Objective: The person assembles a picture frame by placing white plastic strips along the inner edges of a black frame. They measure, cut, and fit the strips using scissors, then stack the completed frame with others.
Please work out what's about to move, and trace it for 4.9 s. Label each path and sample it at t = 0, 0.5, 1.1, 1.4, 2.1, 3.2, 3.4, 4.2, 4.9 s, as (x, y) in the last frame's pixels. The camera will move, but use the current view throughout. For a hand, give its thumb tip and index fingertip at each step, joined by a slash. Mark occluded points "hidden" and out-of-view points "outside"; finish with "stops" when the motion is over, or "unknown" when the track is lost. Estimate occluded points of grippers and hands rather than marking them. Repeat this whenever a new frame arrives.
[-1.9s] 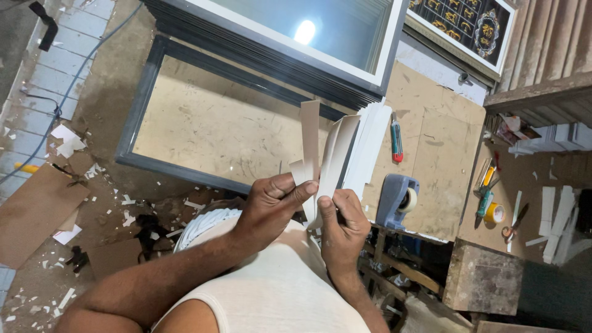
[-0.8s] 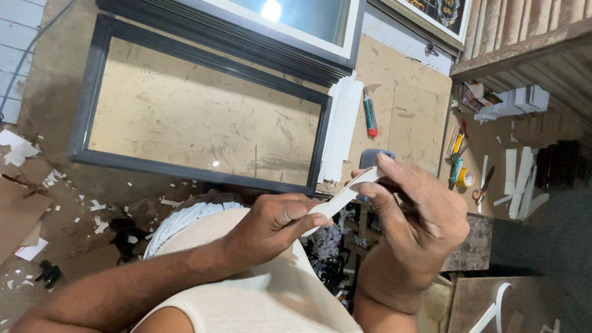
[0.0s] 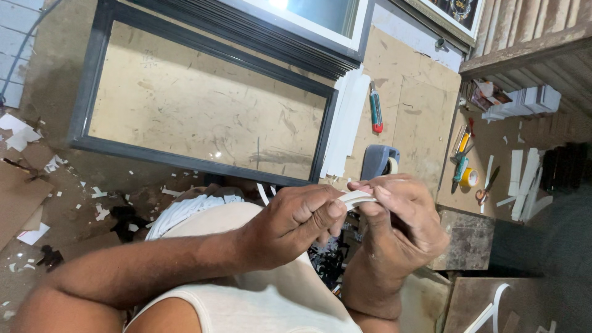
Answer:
bunch of long white strips: (353, 198) (358, 198) (327, 161) (224, 143) (241, 160) (249, 167) stops
left hand: (338, 209)/(348, 219) (350, 215)/(362, 198) (330, 178)/(342, 188) (132, 73)/(162, 89) (95, 116)/(108, 112) (108, 136)/(55, 113) (107, 136)/(64, 118) (104, 138)/(86, 127) (102, 136)/(60, 118)
right hand: (361, 200)/(374, 192) (363, 199)/(380, 192) (353, 216)/(344, 158) (293, 208)/(288, 197) (304, 179)/(304, 177) (300, 178)/(301, 175) (298, 179)/(300, 175) (299, 179)/(300, 176) (316, 183)/(321, 181)

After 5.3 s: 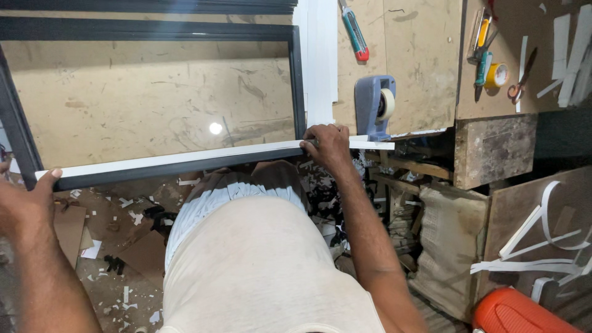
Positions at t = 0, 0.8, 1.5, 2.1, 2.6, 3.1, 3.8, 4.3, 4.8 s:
bunch of long white strips: (227, 152) (207, 142) (294, 147) (290, 162) (288, 172) (295, 147) (208, 155) (198, 155) (196, 156)
orange-handled scissors: (520, 83) (520, 83) (520, 83) (533, 79) (512, 104) (471, 173) (312, 175) (300, 173) (298, 170)
white strip scrap: (523, 67) (523, 67) (523, 67) (523, 67) (523, 67) (477, 121) (430, 103) stops
left hand: (60, 170)/(9, 167) (297, 150)/(298, 134) (294, 155)/(292, 144) unknown
right hand: (302, 146)/(306, 140) (302, 144)/(306, 127) (426, 97)/(437, 91) (530, 84)/(550, 76) (501, 104)/(507, 107) (445, 176)/(449, 176) (305, 195)/(306, 199) (293, 188)/(300, 193) (289, 184)/(295, 193)

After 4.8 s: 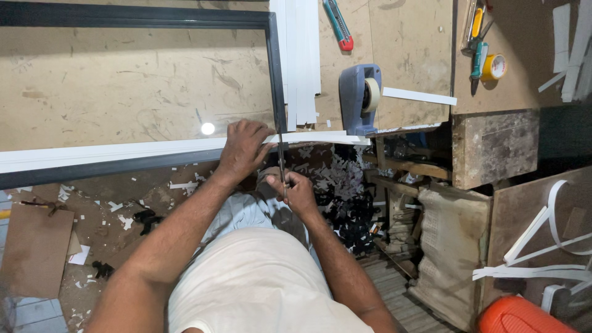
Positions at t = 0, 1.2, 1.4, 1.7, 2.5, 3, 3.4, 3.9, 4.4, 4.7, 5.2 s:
bunch of long white strips: (166, 148) (196, 131) (202, 129) (207, 130) (229, 139) (260, 143) (252, 140) (131, 35) (114, 83) (102, 31) (237, 68)
orange-handled scissors: (282, 166) (304, 146) (307, 132) (309, 120) (365, 120) (374, 120) (365, 118) (403, 98) stops
bunch of white strip offcuts: hidden hidden hidden hidden (529, 66) (529, 66) (529, 66) (529, 66) (359, 16) (294, 43) (378, 67)
left hand: (276, 146)/(274, 131) (293, 117)/(287, 115) (296, 102)/(292, 106) (296, 96)/(292, 103) (345, 97)/(339, 99) (372, 102)/(364, 105) (357, 102)/(351, 105) (277, 45)/(263, 44) (267, 66)/(265, 62) (271, 58)/(271, 63) outside
right hand: (269, 179)/(277, 189) (288, 170)/(306, 182) (293, 155)/(313, 167) (297, 147)/(314, 158) (353, 162)/(359, 155) (361, 163)/(375, 154) (359, 152)/(381, 155) (397, 122)/(405, 122) (304, 118)/(307, 82) (302, 105)/(300, 97) (344, 142)/(344, 142)

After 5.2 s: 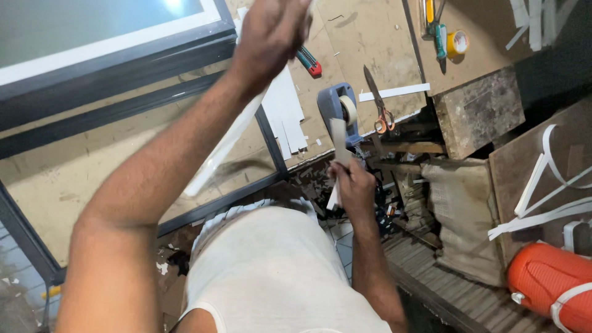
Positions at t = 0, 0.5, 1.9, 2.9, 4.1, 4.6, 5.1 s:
bunch of long white strips: (231, 137) hidden (330, 56) (352, 37) stops
bunch of white strip offcuts: (339, 157) (409, 217) (530, 190) (513, 217) (508, 189) (459, 178) hidden
right hand: (336, 164)/(335, 163) (384, 224)/(381, 224) (398, 192)/(402, 191) (424, 155)/(443, 130) (396, 179)/(395, 188) (385, 163)/(386, 167) (365, 161)/(363, 156)

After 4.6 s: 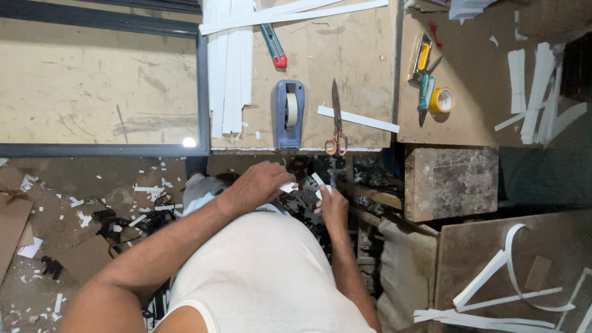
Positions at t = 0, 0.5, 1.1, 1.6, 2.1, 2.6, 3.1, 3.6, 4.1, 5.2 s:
bunch of long white strips: (291, 13) (291, 13) outside outside stops
long white strip: hidden hidden hidden hidden (215, 43) (215, 43) (215, 43) (213, 65) (75, 35) (75, 81)
left hand: (289, 192)/(294, 174) (241, 172)/(238, 162) (63, 129)/(69, 117) (44, 99)/(51, 87) outside outside outside outside (18, 101)/(18, 88) outside
right hand: (320, 187)/(323, 193) (281, 166)/(282, 161) (192, 20)/(181, 1) (121, 61)/(114, 50) (157, 111)/(155, 105) (177, 140)/(195, 140) (213, 142)/(224, 147) (194, 136)/(197, 139) (94, 83)/(103, 83) (201, 81)/(203, 82)

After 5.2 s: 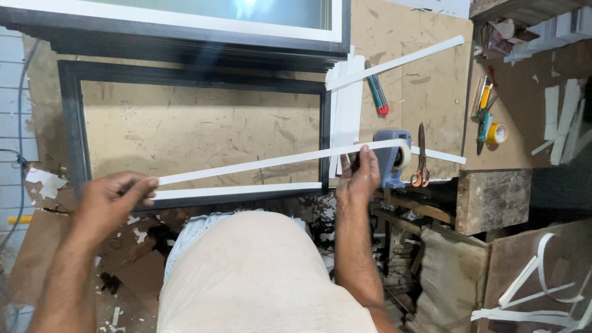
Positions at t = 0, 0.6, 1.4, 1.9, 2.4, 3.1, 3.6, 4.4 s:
long white strip: (287, 159) (233, 153) (202, 90) (202, 86) stops
short white strip: hidden hidden hidden hidden hidden (346, 131) (360, 138) (314, 150)
left hand: (151, 185)/(153, 189) (91, 153)/(95, 156) (67, 83)/(70, 82) (75, 72)/(48, 68) (75, 65)/(55, 62) (52, 76)/(71, 76) (211, 113)/(208, 111) (310, 146)/(304, 131)
right hand: (363, 148)/(361, 148) (370, 151)/(367, 152) (321, 97)/(324, 93) (305, 107)/(308, 96) (306, 106)/(319, 93) (345, 137)/(346, 145) (363, 143)/(363, 145) (317, 161)/(323, 156)

